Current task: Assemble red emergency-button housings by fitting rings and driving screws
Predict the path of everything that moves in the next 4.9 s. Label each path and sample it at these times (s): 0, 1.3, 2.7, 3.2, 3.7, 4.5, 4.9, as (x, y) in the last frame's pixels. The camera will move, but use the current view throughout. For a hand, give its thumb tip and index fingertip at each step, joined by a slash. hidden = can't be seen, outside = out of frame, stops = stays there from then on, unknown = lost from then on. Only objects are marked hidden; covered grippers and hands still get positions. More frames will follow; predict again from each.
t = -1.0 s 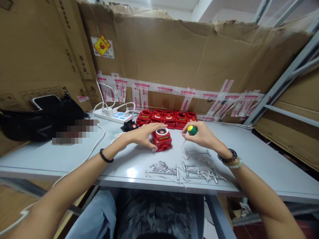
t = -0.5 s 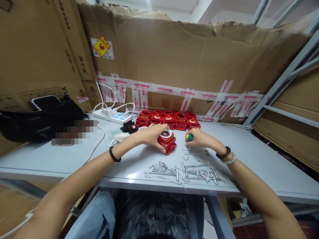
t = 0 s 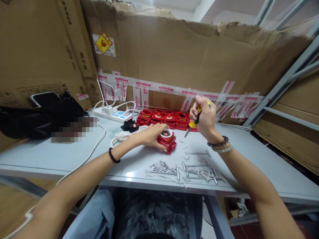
green and yellow screwdriver: (194, 120) (179, 119) (180, 118) (179, 118) (190, 112) (185, 138) (190, 132)
red button housing with white ring: (166, 141) (166, 141) (167, 141) (167, 141) (167, 141) (164, 133) (162, 132)
left hand: (167, 152)/(169, 132) (167, 152)/(169, 133) (167, 152)/(170, 133) (166, 152)/(169, 133) (164, 152)/(172, 131) (166, 144)/(166, 125) (165, 142)/(164, 122)
right hand: (197, 96)/(200, 109) (176, 105)/(179, 110) (175, 112)/(181, 109) (173, 110)/(181, 108) (185, 104)/(193, 103) (184, 142)/(185, 143) (181, 136)/(182, 137)

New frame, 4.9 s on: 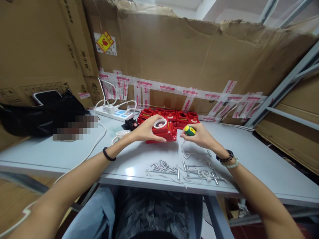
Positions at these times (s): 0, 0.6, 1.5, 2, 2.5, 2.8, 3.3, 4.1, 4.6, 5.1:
green and yellow screwdriver: (190, 131) (190, 132) (192, 135) (198, 130) (208, 123) (207, 123) (207, 124) (199, 127) (197, 126) (196, 127)
red button housing with white ring: (163, 131) (164, 131) (164, 130) (164, 129) (164, 130) (164, 130) (163, 129) (159, 126) stops
left hand: (166, 141)/(165, 121) (167, 141)/(165, 122) (167, 140)/(164, 123) (167, 138)/(164, 121) (166, 138)/(164, 123) (166, 138)/(164, 122) (165, 137)/(163, 122) (164, 134)/(160, 119) (163, 135)/(160, 118) (162, 133)/(159, 117)
right hand: (181, 136)/(183, 136) (177, 138)/(180, 137) (176, 133)/(180, 134) (183, 127)/(185, 129) (214, 110)/(213, 118) (212, 112)/(211, 118) (211, 111)/(210, 116) (203, 118)/(208, 130) (202, 116)/(207, 128) (200, 116)/(207, 130)

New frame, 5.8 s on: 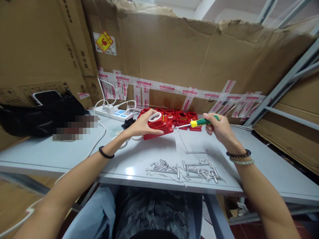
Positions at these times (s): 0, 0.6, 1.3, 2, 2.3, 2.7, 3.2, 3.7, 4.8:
green and yellow screwdriver: (198, 123) (239, 118) (221, 124) (226, 133) (231, 127) (223, 123) (210, 120) (201, 125) (186, 138)
red button housing with white ring: (159, 125) (177, 130) (206, 146) (214, 141) (223, 132) (214, 124) (217, 120) (217, 123) (217, 123)
red housing cover: (193, 117) (193, 117) (193, 117) (193, 117) (193, 117) (193, 117) (193, 117) (193, 119) (165, 134)
red housing base: hidden (195, 128) (195, 128) (195, 128) (195, 128) (195, 128) (195, 128) (195, 129) (167, 145)
left hand: (163, 132)/(159, 117) (181, 136)/(176, 119) (208, 156)/(203, 133) (167, 133)/(165, 120) (162, 134)/(160, 123) (163, 136)/(162, 125) (162, 136)/(161, 125) (161, 136)/(159, 128) (167, 142)/(170, 127)
right hand: (203, 114)/(208, 121) (220, 112)/(220, 115) (205, 131)/(205, 120) (218, 142)/(219, 135) (222, 129)/(231, 127) (215, 123)/(223, 118) (200, 119)/(207, 116) (194, 128)/(199, 123) (182, 149)/(179, 140)

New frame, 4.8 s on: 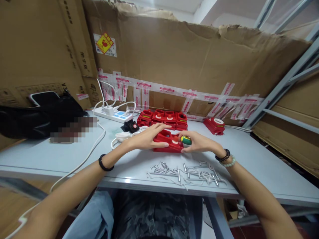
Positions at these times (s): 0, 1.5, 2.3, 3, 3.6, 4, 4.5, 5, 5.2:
green and yellow screwdriver: (187, 141) (198, 149) stops
red housing cover: (168, 138) (184, 126) (195, 124) (190, 128) (188, 133) (188, 134) stops
red housing base: (167, 148) (166, 148) (161, 143) (166, 149) stops
white plastic ring: (144, 128) (144, 128) (145, 129) (145, 130) (145, 130) (150, 120) (174, 135) stops
left hand: (167, 144)/(170, 129) (182, 136)/(180, 118) (168, 134)/(165, 133) (154, 130)/(151, 130) (149, 133)/(147, 129) (154, 125)/(153, 116) (175, 142)/(175, 127) (175, 145)/(175, 128) (174, 145)/(175, 128)
right hand: (182, 151)/(179, 142) (185, 129)/(181, 122) (200, 115)/(190, 113) (193, 119)/(184, 119) (189, 123)/(179, 126) (190, 126)/(179, 127) (186, 140)/(182, 123) (184, 144)/(183, 124) (184, 144)/(183, 124)

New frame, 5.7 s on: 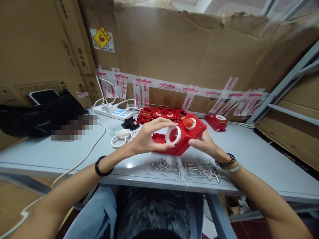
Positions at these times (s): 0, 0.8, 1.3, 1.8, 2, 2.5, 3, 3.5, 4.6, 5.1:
left hand: (174, 146)/(179, 125) (173, 147)/(181, 129) (173, 148)/(181, 129) (171, 147)/(183, 136) (172, 149)/(185, 129) (172, 145)/(184, 132) (171, 144)/(182, 138) (172, 145)/(181, 137) (174, 147)/(182, 131) (175, 145)/(181, 127)
right hand: (187, 142)/(183, 123) (188, 140)/(180, 122) (189, 141)/(181, 123) (190, 139)/(181, 123) (190, 136)/(181, 122) (188, 133)/(181, 121) (187, 131)/(179, 122) (187, 130)/(179, 123) (185, 128)/(180, 122) (187, 127)/(180, 121)

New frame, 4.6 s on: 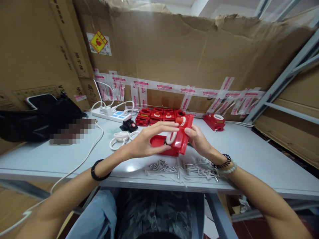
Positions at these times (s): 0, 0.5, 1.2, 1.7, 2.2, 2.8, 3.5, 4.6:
red housing cover: (181, 133) (181, 132) (180, 133) (185, 140) (184, 135) (184, 139) (182, 135) (185, 120)
white plastic ring: (171, 137) (172, 135) (171, 135) (176, 146) (175, 138) (175, 142) hidden (190, 119)
left hand: (171, 148)/(178, 132) (172, 146)/(178, 128) (172, 145)/(173, 128) (172, 151)/(180, 145) (175, 151)/(180, 130) (175, 154)/(181, 138) (180, 150)/(175, 132) (159, 124)/(160, 117)
right hand: (182, 129)/(177, 123) (184, 128)/(177, 122) (182, 132)/(179, 121) (182, 128)/(173, 135) (186, 124)/(176, 126) (182, 125)/(174, 130) (173, 140)/(187, 122) (183, 127)/(189, 124)

